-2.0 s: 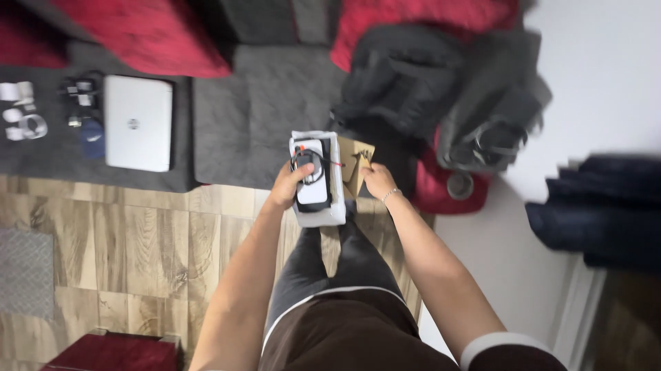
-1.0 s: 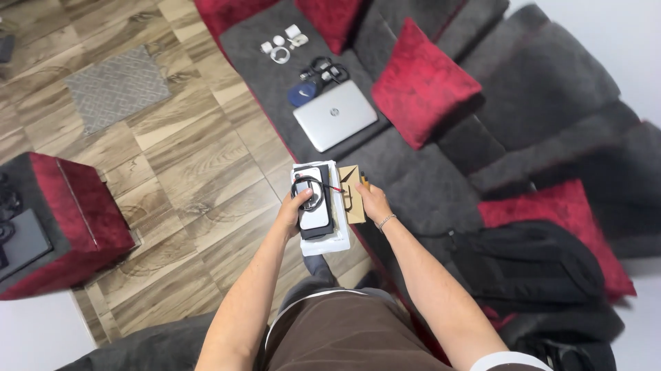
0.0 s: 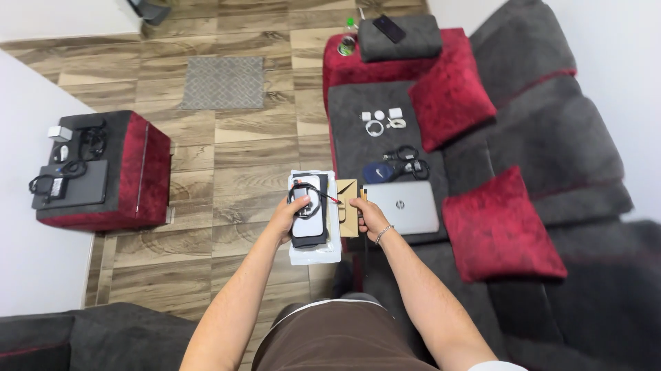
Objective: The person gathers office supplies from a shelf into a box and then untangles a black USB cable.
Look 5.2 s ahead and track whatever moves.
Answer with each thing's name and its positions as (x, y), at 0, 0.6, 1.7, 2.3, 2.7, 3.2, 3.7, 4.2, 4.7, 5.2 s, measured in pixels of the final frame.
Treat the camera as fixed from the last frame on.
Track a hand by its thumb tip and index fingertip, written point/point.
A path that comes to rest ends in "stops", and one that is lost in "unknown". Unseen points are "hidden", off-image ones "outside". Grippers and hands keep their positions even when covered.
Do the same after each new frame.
brown cardboard box: (347, 207) (316, 149) (213, 10) outside outside outside outside outside outside outside
bunch of thin paintbrushes: (365, 212) (336, 155) (237, 11) outside outside outside outside outside outside outside
white phone case packages: (314, 223) (289, 167) (196, 39) outside outside outside outside outside outside outside
black pouch with white case and coiled cable: (308, 209) (279, 156) (182, 33) outside outside outside outside outside outside outside
left hand: (313, 198)/(307, 197) (277, 142)/(277, 147) (169, 20)/(177, 30) outside outside outside outside outside outside outside
right hand: (348, 200)/(353, 208) (314, 141)/(322, 152) outside/(224, 13) outside outside outside outside outside outside outside

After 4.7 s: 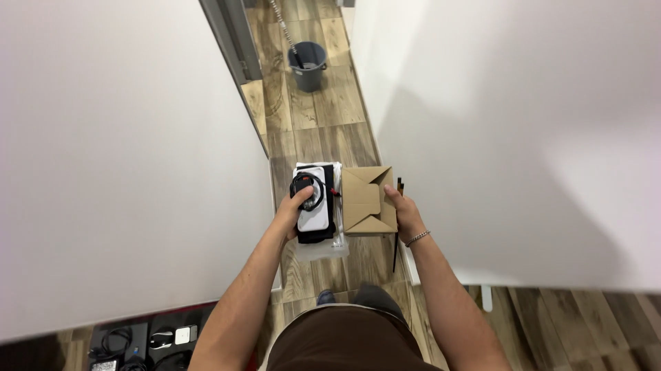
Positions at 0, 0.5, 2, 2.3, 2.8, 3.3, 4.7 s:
brown cardboard box: (369, 200) (357, 116) outside outside outside outside outside
bunch of thin paintbrushes: (398, 222) (384, 129) outside outside outside outside outside
white phone case packages: (320, 214) (317, 139) outside outside outside outside outside
black pouch with white case and coiled cable: (313, 202) (310, 129) outside outside outside outside outside
left hand: (317, 182)/(308, 185) (312, 109)/(306, 121) outside outside outside outside outside
right hand: (380, 185)/(375, 198) (366, 98)/(363, 114) outside outside outside outside outside

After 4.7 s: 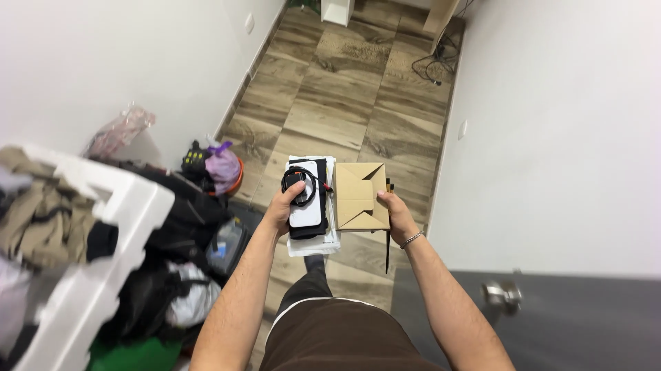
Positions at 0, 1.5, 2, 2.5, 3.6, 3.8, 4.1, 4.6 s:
brown cardboard box: (362, 196) (374, 10) outside outside outside outside outside outside
bunch of thin paintbrushes: (389, 225) (398, 17) outside outside outside outside outside outside
white phone case packages: (313, 210) (336, 56) (341, 5) outside outside outside outside outside
black pouch with white case and coiled cable: (306, 197) (332, 31) outside outside outside outside outside outside
left hand: (306, 184)/(308, 182) outside/(331, 12) outside outside outside outside outside outside
right hand: (374, 191)/(370, 197) outside/(387, 3) outside outside outside outside outside outside

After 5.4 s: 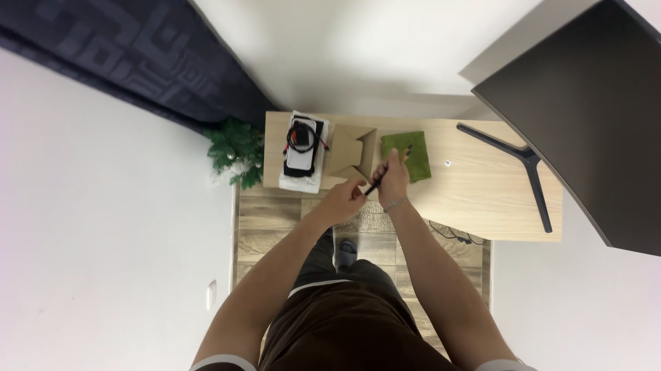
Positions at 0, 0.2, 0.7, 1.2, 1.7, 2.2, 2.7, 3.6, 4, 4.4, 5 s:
brown cardboard box: (351, 153) (351, 153) (354, 155) (348, 195) (314, 243) (315, 226) (319, 208) (321, 210) (326, 214) stops
bunch of thin paintbrushes: (388, 171) (383, 175) (337, 150) (317, 183) (286, 236) (288, 214) (302, 188) (309, 179) (308, 179) (305, 178) (310, 182)
left hand: (367, 197)/(364, 184) (371, 205)/(373, 202) (333, 172)/(329, 161) (321, 203)/(325, 198) (288, 253)/(293, 248) (283, 226)/(285, 225) (300, 195)/(299, 194) (311, 179)/(311, 178) (309, 181)/(310, 177) (307, 178)/(306, 178) (313, 185)/(314, 184)
right hand: (395, 151)/(385, 167) (387, 154)/(379, 172) (373, 166)/(378, 165) (356, 204)/(363, 203) (324, 254)/(329, 254) (326, 234)/(329, 236) (328, 211)/(332, 209) (327, 211)/(333, 210) (331, 214)/(338, 215) (327, 216)/(333, 217) (329, 220)/(336, 221)

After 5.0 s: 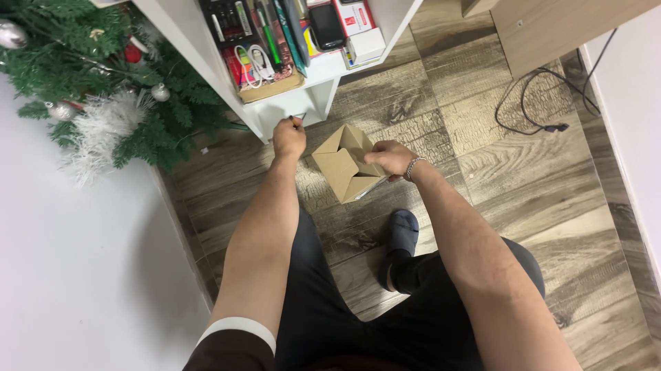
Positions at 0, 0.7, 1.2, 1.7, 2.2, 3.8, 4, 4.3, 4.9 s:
brown cardboard box: (347, 163) (322, 160) (298, 132) (292, 126) (287, 122) (282, 110) (274, 113) stops
bunch of thin paintbrushes: (293, 122) (273, 113) hidden hidden hidden hidden hidden hidden hidden
left hand: (299, 125)/(301, 123) (279, 114)/(279, 110) (273, 105)/(270, 102) (266, 97)/(260, 94) (276, 89)/(268, 88) (287, 124)/(278, 104) (287, 130)/(279, 109) (298, 145)/(295, 123) (273, 126)/(274, 128)
right hand: (361, 161)/(372, 161) (328, 157)/(347, 149) (301, 136)/(313, 127) (305, 125)/(309, 121) (300, 117)/(302, 113) (290, 128)/(297, 119) (299, 129)/(304, 120) (299, 133)/(302, 126) (309, 135)/(310, 128)

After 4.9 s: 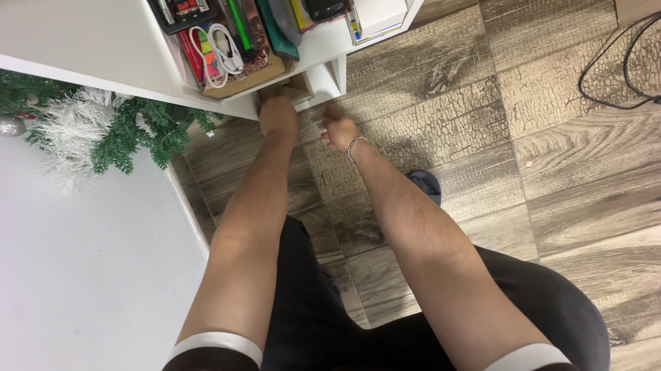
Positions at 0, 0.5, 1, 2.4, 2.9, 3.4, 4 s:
brown cardboard box: (288, 92) (285, 93) (280, 90) (256, 102) stops
left hand: (284, 107)/(286, 109) (303, 123)/(302, 88) (294, 118)/(292, 90) unknown
right hand: (323, 121)/(327, 110) (315, 119)/(316, 103) (316, 112)/(314, 98) outside outside outside unknown

